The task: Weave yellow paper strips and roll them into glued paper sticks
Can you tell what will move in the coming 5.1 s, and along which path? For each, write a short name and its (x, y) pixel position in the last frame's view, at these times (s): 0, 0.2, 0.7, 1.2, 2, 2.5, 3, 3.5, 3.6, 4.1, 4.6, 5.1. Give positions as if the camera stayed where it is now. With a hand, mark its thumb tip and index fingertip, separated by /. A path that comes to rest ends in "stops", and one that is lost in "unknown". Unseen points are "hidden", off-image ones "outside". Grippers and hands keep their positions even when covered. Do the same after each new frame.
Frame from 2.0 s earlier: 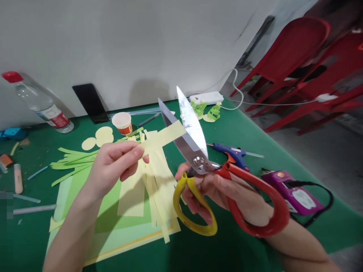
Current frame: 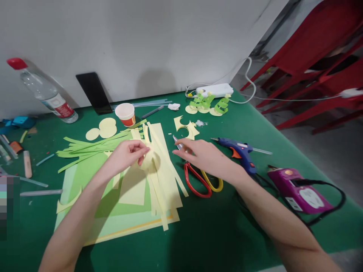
folded yellow paper strip: (149, 156) (165, 161) (171, 159) (177, 147) (179, 156) (181, 159) (184, 161) (185, 162) (185, 163) (187, 160) (185, 158) (167, 157)
left hand: (148, 148)/(145, 157) (163, 163)/(157, 174) (160, 165)/(166, 156) (165, 165)/(162, 167) (164, 169)/(162, 173) (162, 170)/(161, 175) (160, 173)/(161, 176) (161, 176)/(160, 180) (162, 177)/(160, 181) (166, 178)/(170, 184) (158, 175)/(159, 191) (136, 160)/(137, 177)
right hand: (175, 152)/(176, 153) (170, 148)/(167, 166) (171, 156)/(173, 154) (167, 171)/(165, 158) (184, 155)/(186, 156) (192, 153)/(193, 155) (206, 150)/(205, 153) (206, 150)/(204, 153) (205, 150)/(204, 151) (209, 141)/(211, 146) (210, 140)/(211, 144) (194, 148)/(197, 152)

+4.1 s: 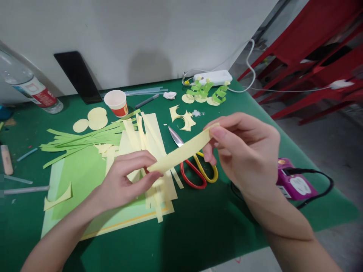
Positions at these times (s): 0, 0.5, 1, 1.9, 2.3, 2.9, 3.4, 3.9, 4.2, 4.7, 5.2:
folded yellow paper strip: (183, 153) (180, 151) (159, 150) (159, 169) (161, 177) (161, 168) (172, 162) (166, 172) (164, 169) (161, 167) (143, 164)
left hand: (159, 173)/(164, 180) (150, 170)/(151, 189) (124, 155)/(125, 173) (153, 166)/(153, 179) (159, 174)/(150, 189) (158, 171)/(162, 172) (145, 158)/(149, 160) (159, 176)/(167, 178) (159, 174)/(162, 177) (165, 175)/(176, 176) (149, 162)/(165, 154)
right hand: (208, 130)/(211, 137) (209, 130)/(211, 135) (191, 139)/(194, 144) (160, 180)/(170, 189) (160, 180)/(164, 193) (162, 173)/(160, 169) (177, 165)/(174, 173) (169, 172)/(164, 176) (175, 161)/(172, 169) (172, 160)/(174, 167) (190, 166)/(187, 152)

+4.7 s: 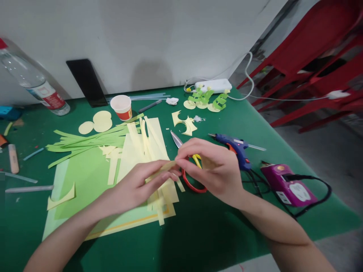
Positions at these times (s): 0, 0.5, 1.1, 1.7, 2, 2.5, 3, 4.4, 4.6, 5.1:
scissors with red and yellow handles: (191, 159) (191, 159) (207, 141) (178, 164) (177, 171) (179, 169) (181, 168) (184, 166) (187, 172) (200, 159)
folded yellow paper strip: (166, 168) (150, 165) (133, 150) (122, 138) (124, 138) (124, 136) (123, 135) (144, 149) (145, 152) (130, 145)
left hand: (170, 175)/(180, 177) (156, 162)/(171, 155) (133, 148)/(144, 163) (118, 130)/(129, 145) (119, 131)/(130, 145) (123, 131)/(130, 147) (121, 130)/(129, 148) (142, 150)/(138, 175) (141, 153)/(133, 180) (129, 142)/(126, 166)
right hand: (177, 161)/(179, 167) (192, 169)/(189, 155) (203, 152)/(199, 158) (180, 176)/(156, 179) (178, 178)/(156, 188) (183, 178)/(164, 194) (183, 178)/(164, 190) (189, 175)/(177, 197) (192, 182)/(172, 194) (193, 166)/(182, 179)

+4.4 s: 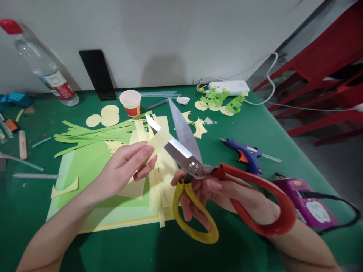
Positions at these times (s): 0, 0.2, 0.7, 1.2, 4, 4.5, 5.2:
scissors with red and yellow handles: (197, 171) (200, 178) (215, 165) (201, 160) (198, 168) stops
folded yellow paper strip: (153, 148) (154, 151) (138, 142) hidden hidden (115, 161) (115, 161)
yellow paper strip: hidden hidden hidden hidden (135, 164) (172, 152) (175, 156)
left hand: (152, 149)/(145, 174) (150, 152)/(139, 180) (138, 139)/(133, 164) unknown
right hand: (201, 182)/(187, 204) (206, 190)/(181, 200) (207, 171)/(192, 184) (196, 161)/(203, 165) (146, 145)/(150, 146) (181, 130)/(181, 130) (172, 139)/(173, 145)

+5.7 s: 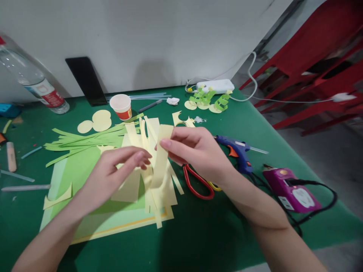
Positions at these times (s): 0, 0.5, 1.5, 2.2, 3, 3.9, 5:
yellow paper strip: (161, 157) (146, 171) (132, 159) (136, 165) (143, 160) (149, 160) (151, 162)
left hand: (145, 157)/(151, 168) (141, 162)/(139, 163) (138, 154)/(135, 159) (144, 163)/(141, 169) (136, 156)/(145, 158) (143, 158)/(150, 163) (148, 165)/(150, 168)
right hand: (159, 144)/(178, 157) (142, 185)/(158, 186) (162, 168)/(164, 164) (163, 155)/(163, 175) (150, 164)/(151, 172) (149, 163)/(150, 171) (150, 166)/(153, 176)

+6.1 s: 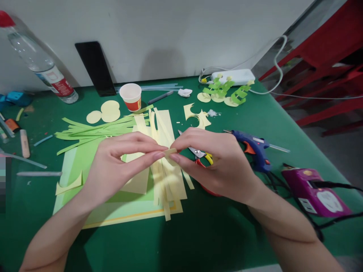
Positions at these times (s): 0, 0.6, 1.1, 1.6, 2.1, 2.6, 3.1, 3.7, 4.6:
yellow paper strip: (169, 153) (169, 157) (169, 154) (169, 158) (167, 155) (164, 161) (169, 160) (165, 163) (164, 167)
left hand: (162, 156)/(171, 157) (164, 161)/(165, 164) (161, 158)/(166, 161) (164, 163)/(164, 163) (162, 157)/(163, 161) (164, 165)/(156, 166) (164, 164)/(163, 166) (166, 166)/(156, 171) (169, 169)/(157, 174)
right hand: (172, 156)/(171, 162) (169, 160)/(169, 163) (169, 158)/(167, 162) (168, 163)/(166, 163) (171, 159)/(170, 166) (170, 163)/(168, 166) (170, 163)/(168, 164) (169, 165)/(167, 169) (169, 168)/(165, 171)

